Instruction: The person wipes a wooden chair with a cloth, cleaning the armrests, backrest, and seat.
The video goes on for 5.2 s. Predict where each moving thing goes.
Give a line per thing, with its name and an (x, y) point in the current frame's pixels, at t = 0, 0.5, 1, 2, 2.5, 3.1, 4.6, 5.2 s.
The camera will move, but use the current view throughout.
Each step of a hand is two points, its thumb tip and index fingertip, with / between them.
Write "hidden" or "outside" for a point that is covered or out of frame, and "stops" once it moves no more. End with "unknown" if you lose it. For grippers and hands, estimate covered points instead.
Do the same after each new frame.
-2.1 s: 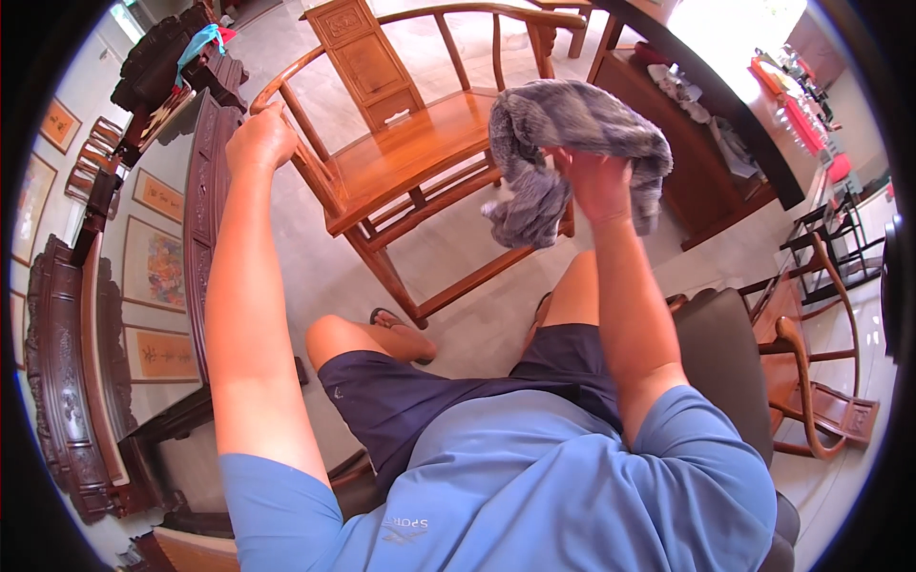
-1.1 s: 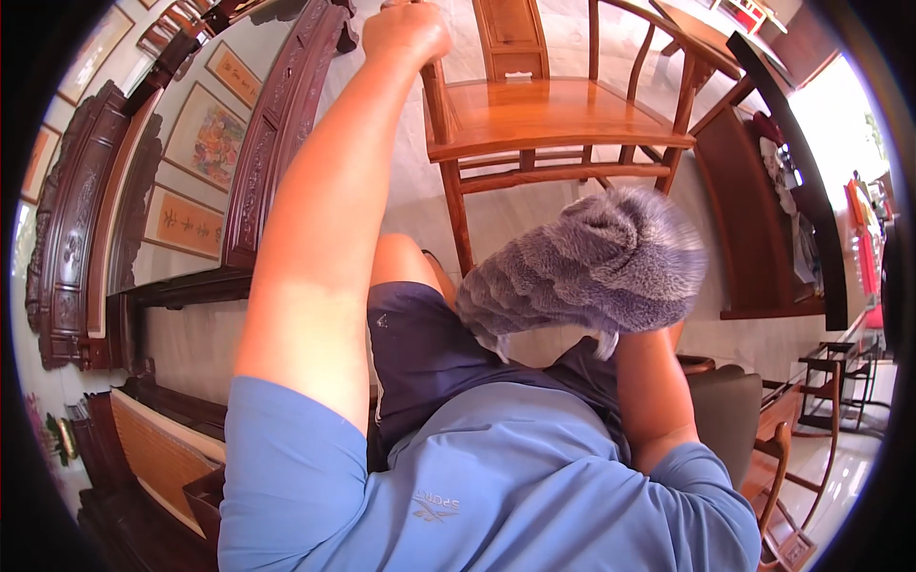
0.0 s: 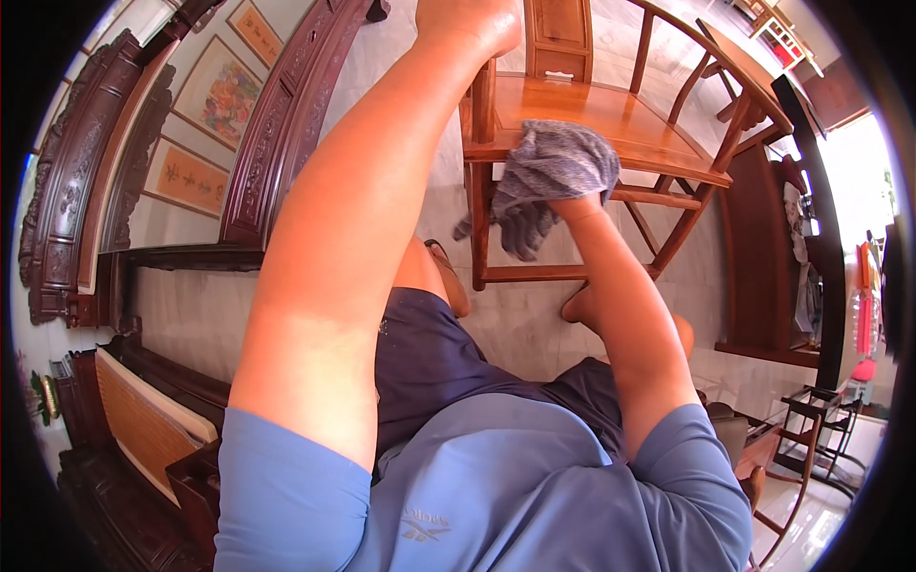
grey striped cloth: (552, 174) (525, 157) (644, 184) (661, 180) (617, 174) (540, 154) (616, 169) (514, 152)
left hand: (487, 11)/(478, 13) (484, 9)/(476, 8) (488, 11)/(483, 7) (485, 12)/(481, 5) outside outside outside outside
right hand: (520, 158)/(527, 137) (484, 142)/(498, 138) (631, 156)/(642, 157) (652, 151)/(664, 147) (601, 143)/(615, 147) (472, 138)/(491, 141) (599, 142)/(606, 135) (484, 143)/(494, 147)

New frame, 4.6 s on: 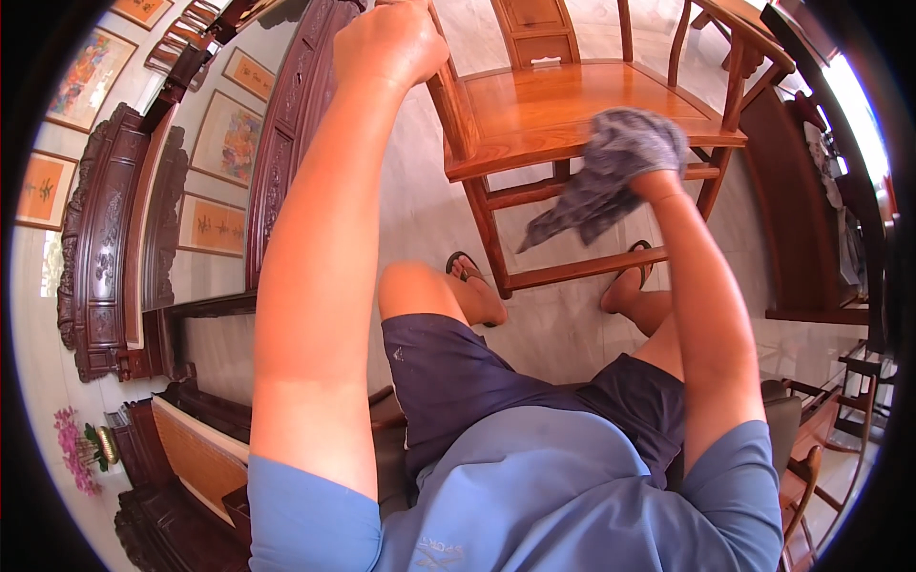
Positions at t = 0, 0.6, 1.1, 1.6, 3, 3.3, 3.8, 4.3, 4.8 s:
grey striped cloth: (620, 162) (512, 168) (615, 152) (550, 155) (560, 164) (594, 166) (560, 164) (612, 183) (540, 161)
left hand: (427, 26)/(419, 18) (426, 30)/(417, 10) (460, 94)/(407, 64) (466, 96)/(462, 94) (491, 113)/(488, 105) (484, 122)/(486, 116) (485, 117)/(488, 112) (487, 114)/(488, 110) (472, 120)/(473, 115)
right hand: (597, 138)/(604, 128) (480, 167)/(493, 166) (587, 145)/(594, 143) (482, 160)/(491, 156) (478, 155)/(487, 145) (569, 157)/(580, 153) (505, 159)/(515, 160) (612, 143)/(619, 137) (515, 174)/(527, 173)

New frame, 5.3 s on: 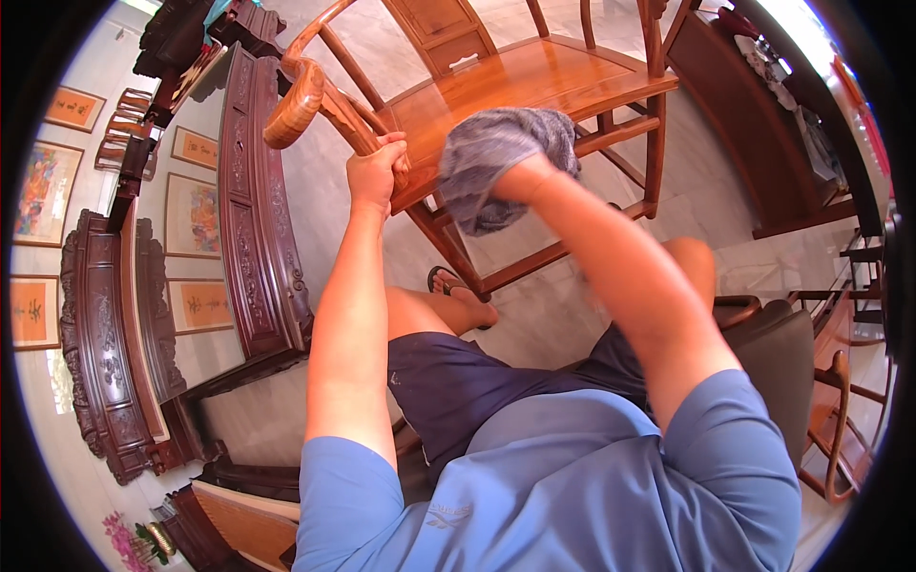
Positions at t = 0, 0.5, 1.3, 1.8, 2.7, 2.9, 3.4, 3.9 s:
grey striped cloth: (501, 157) (497, 169) (546, 137) (500, 164) (661, 112) (658, 116) (646, 122) (629, 116)
left hand: (398, 143)/(400, 138) (400, 147)/(400, 139) (401, 141)/(406, 137) (406, 147)/(413, 139) (375, 151)/(376, 148) (374, 153)/(375, 150) (395, 141)/(396, 140) (373, 155)/(377, 156)
right hand: (458, 174)/(463, 165) (426, 187)/(435, 178) (510, 138)/(521, 132) (437, 175)/(446, 165) (653, 79)/(662, 82) (636, 88)/(649, 95) (632, 103)/(639, 97) (598, 93)/(600, 95)

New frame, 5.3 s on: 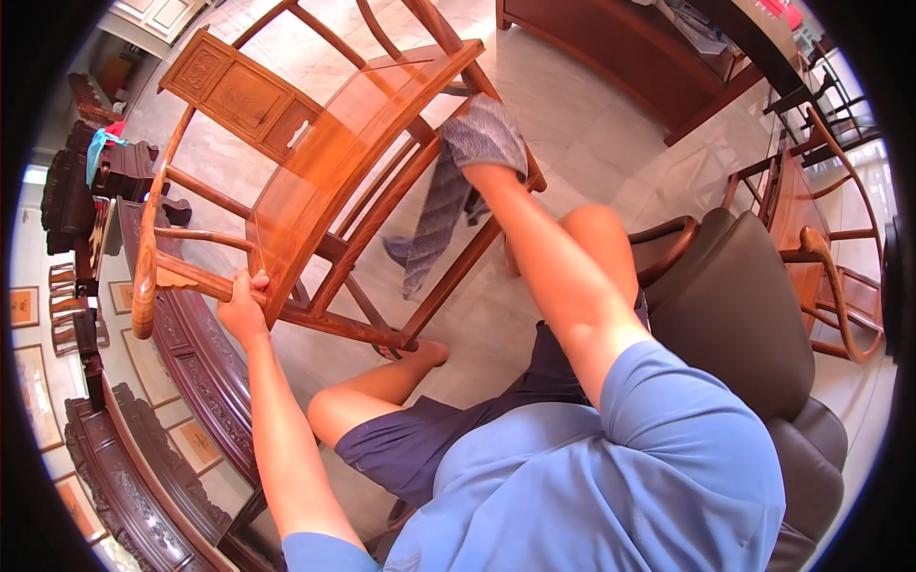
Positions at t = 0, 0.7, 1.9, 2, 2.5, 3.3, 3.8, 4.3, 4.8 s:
grey striped cloth: (472, 154) (503, 137) (473, 139) (486, 136) (533, 123) (507, 155) (481, 127) (482, 165) (485, 129)
right hand: (452, 126)/(466, 123) (484, 105)/(484, 95) (451, 104)/(458, 95) (473, 95)/(477, 88) (485, 133)/(483, 99) (472, 144)/(463, 133) (453, 140)/(453, 127) (456, 151)/(451, 137) (463, 136)/(455, 121)

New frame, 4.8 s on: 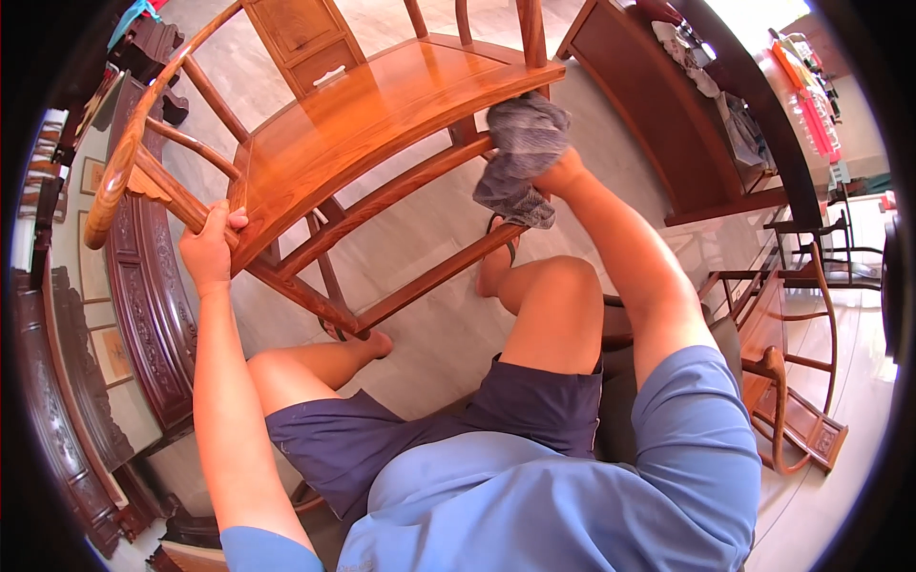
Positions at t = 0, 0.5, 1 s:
grey striped cloth: (524, 152) (503, 180) (511, 148)
right hand: (500, 149)/(498, 132) (494, 144)/(490, 134) (481, 146)/(488, 133)

